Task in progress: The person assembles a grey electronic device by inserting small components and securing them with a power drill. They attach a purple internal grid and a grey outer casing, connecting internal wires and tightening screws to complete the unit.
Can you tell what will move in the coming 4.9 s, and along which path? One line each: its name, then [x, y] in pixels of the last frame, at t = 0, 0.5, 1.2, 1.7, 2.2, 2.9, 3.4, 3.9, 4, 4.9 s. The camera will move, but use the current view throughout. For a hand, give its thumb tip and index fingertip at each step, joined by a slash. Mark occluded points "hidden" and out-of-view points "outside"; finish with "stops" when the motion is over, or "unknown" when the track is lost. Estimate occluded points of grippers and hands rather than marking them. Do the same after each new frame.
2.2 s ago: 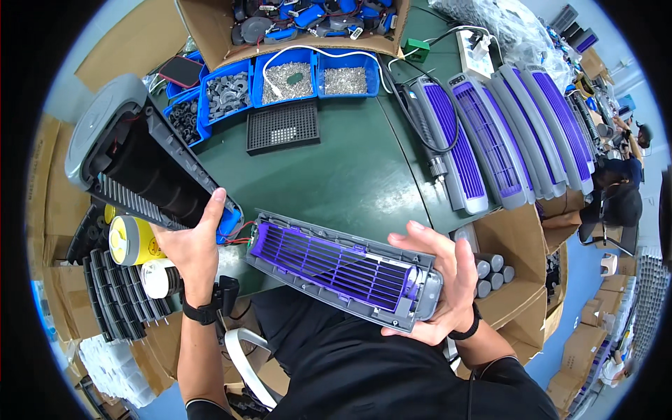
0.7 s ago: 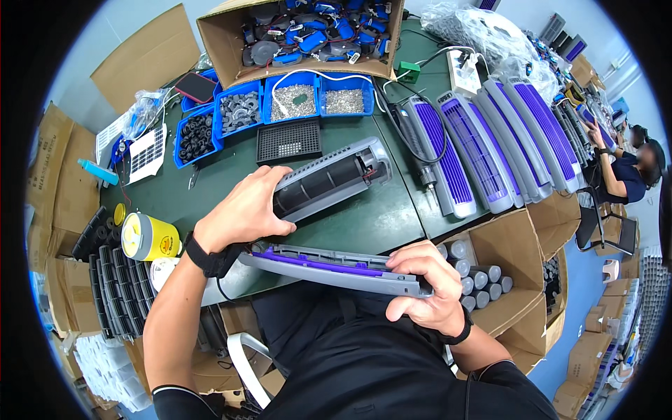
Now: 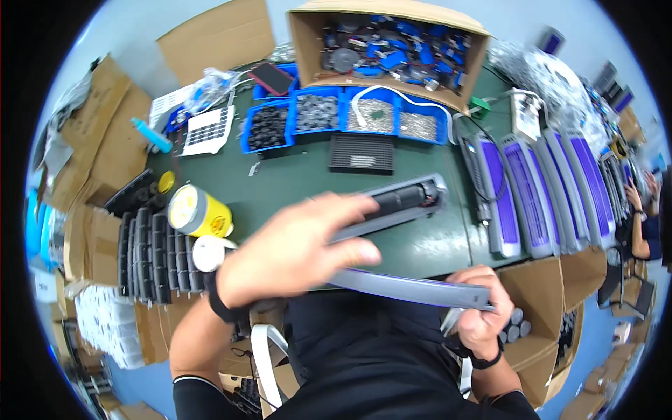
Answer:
grey vented casing with black fan rotor: [380, 208] [400, 169] [502, 223] [370, 189] [442, 215] [418, 196] [345, 227] [391, 244] [359, 241] [312, 216]
grey front panel with purple grille: [404, 289] [434, 216] [621, 169] [502, 20] [553, 44] [499, 8] outside [400, 123] [407, 139] [371, 179]
left hand: [371, 259]/[369, 203] [410, 221]/[415, 209] [493, 270]/[515, 175] [279, 163]/[279, 160] [332, 169]/[334, 191] [319, 156]/[312, 127] [309, 172]/[238, 70] [354, 230]/[280, 70] [346, 249]/[262, 80] [293, 273]/[238, 112]
right hand: [452, 330]/[461, 286] [375, 283]/[360, 210] [638, 153]/[599, 144] outside [580, 15]/[499, 9] outside outside/[302, 26] [415, 169]/[332, 71] [412, 186]/[352, 89] [372, 249]/[350, 152]

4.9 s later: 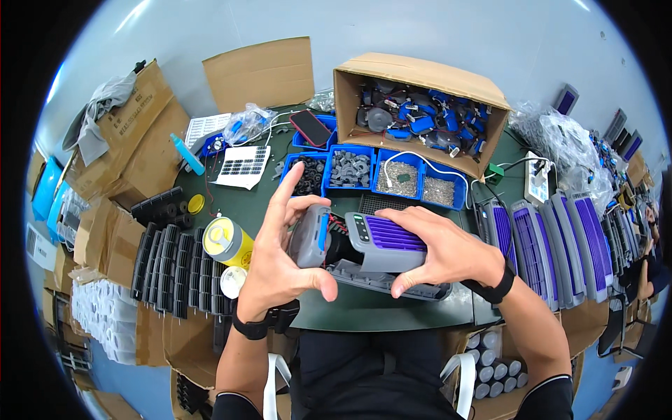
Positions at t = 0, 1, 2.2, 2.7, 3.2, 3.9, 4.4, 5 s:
grey vented casing with black fan rotor: [352, 269] [335, 247] [356, 276] [366, 306] [378, 305] [386, 266] [386, 266] [388, 271]
grey front panel with purple grille: [399, 241] [380, 247] [379, 256] [382, 286] hidden hidden hidden hidden
left hand: [337, 312]/[295, 167] [359, 327]/[318, 167] [328, 245]/[330, 222] [320, 255]/[319, 209] [273, 262]/[288, 230] [333, 223]/[324, 244] [326, 236]/[329, 241] [387, 191]/[380, 193]
right hand: [394, 299]/[383, 215] [378, 313]/[381, 211] [407, 321]/[422, 250] [447, 355]/[420, 295] [429, 365]/[464, 302] [446, 245]/[450, 246] [452, 244]/[456, 230] [468, 278]/[474, 255]

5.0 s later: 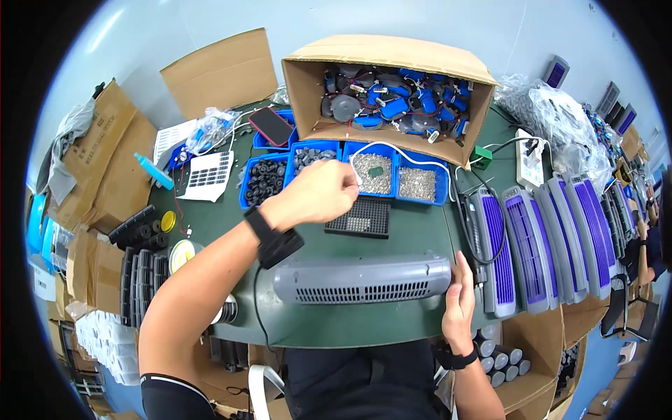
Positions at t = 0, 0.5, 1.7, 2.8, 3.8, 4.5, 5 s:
pinch of small silver screws: hidden hidden [372, 176] [384, 322] [395, 320] [393, 326] [375, 324]
left hand: [352, 191]/[346, 193] [376, 190]/[376, 189] [370, 175]/[372, 177] [379, 320]/[386, 315] [389, 317]/[396, 314] [385, 321]/[396, 321] [367, 323]/[379, 320]
right hand: [454, 284]/[461, 253] [446, 287]/[455, 260] [433, 285]/[449, 260] [384, 331]/[389, 326] [433, 306]/[433, 303] [404, 327]/[402, 324] [382, 323]/[384, 321]

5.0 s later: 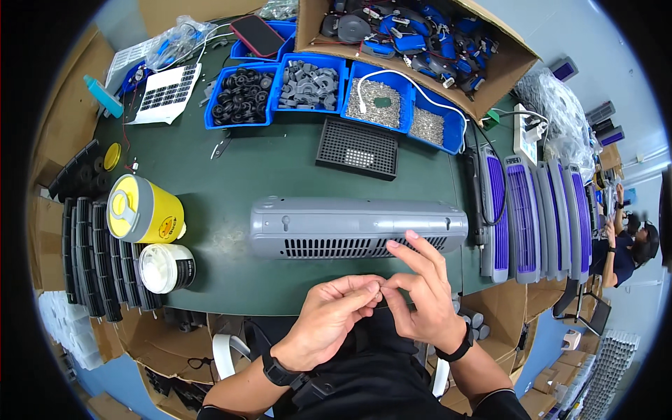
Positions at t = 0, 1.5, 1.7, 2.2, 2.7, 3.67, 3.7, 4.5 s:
pinch of small silver screws: [380, 287] [350, 289] [335, 278] [292, 282] [283, 286] [337, 302] [340, 303] [393, 265]
left hand: [371, 285]/[381, 281] [338, 280]/[349, 274] [326, 275]/[337, 269] [282, 282]/[295, 274] [271, 289]/[284, 278] [330, 299]/[327, 293] [332, 299]/[330, 295] [385, 261]/[386, 249]
right hand: [388, 285]/[395, 283] [364, 296]/[364, 295] [380, 292]/[380, 291] [318, 267]/[318, 264] [305, 257]/[304, 252] [341, 310]/[344, 302] [344, 310]/[346, 302] [395, 278]/[406, 272]

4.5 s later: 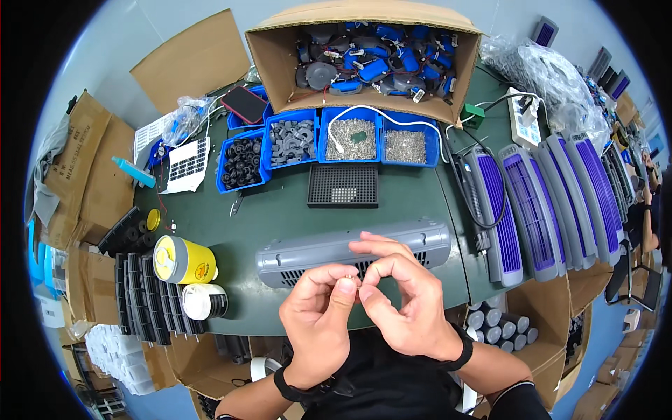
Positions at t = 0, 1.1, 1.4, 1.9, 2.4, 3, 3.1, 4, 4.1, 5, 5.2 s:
grey vented casing with black fan rotor: [349, 252] [349, 252] [349, 252] [349, 252] [349, 252] [349, 252] [349, 252] [349, 252] [349, 252] [365, 251] [369, 251]
black corded electric screwdriver: [471, 203] [471, 203] [471, 203] [471, 203] [471, 203] [471, 203] [471, 203] [471, 203] [471, 203] [471, 203] [466, 186]
left hand: [347, 280]/[350, 270] [352, 189]/[354, 188] [336, 223]/[340, 219] [330, 241]/[345, 231] [325, 245]/[348, 232] [295, 234]/[315, 230] [283, 236]/[302, 231] [266, 252]/[292, 234] [266, 240]/[288, 224] [354, 246]/[341, 230] [360, 239]/[343, 231]
right hand: [362, 294]/[369, 288] [432, 226]/[431, 224] [430, 224]/[430, 224] [428, 225]/[427, 225] [453, 237]/[456, 229] [456, 283]/[456, 280] [450, 287]/[450, 284] [443, 282]/[443, 284] [442, 283]/[441, 284] [457, 249]/[465, 215] [465, 233]/[479, 193]

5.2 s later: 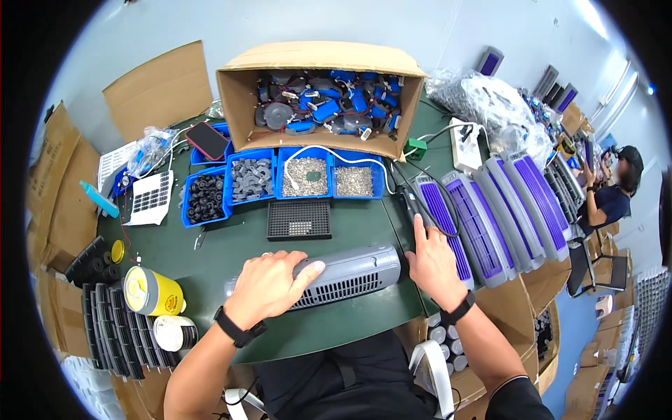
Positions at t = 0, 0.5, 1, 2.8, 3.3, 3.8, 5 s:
grey vented casing with black fan rotor: [326, 278] [319, 280] [319, 279] [325, 290] [328, 284] [330, 287] [386, 271]
black corded electric screwdriver: [411, 213] [456, 210] [443, 253] [429, 275] [372, 250] [381, 268] [292, 318]
left hand: [317, 267]/[300, 262] [330, 268]/[289, 273] [331, 268]/[289, 272] [329, 268]/[305, 247] [313, 271]/[294, 269] [318, 271]/[295, 269] [291, 268]/[294, 265]
right hand: [413, 255]/[423, 218] [433, 235]/[462, 195] [405, 237]/[420, 233] [379, 269]/[396, 253] [327, 248]/[342, 244] [330, 268]/[351, 266] [254, 317]/[263, 302]

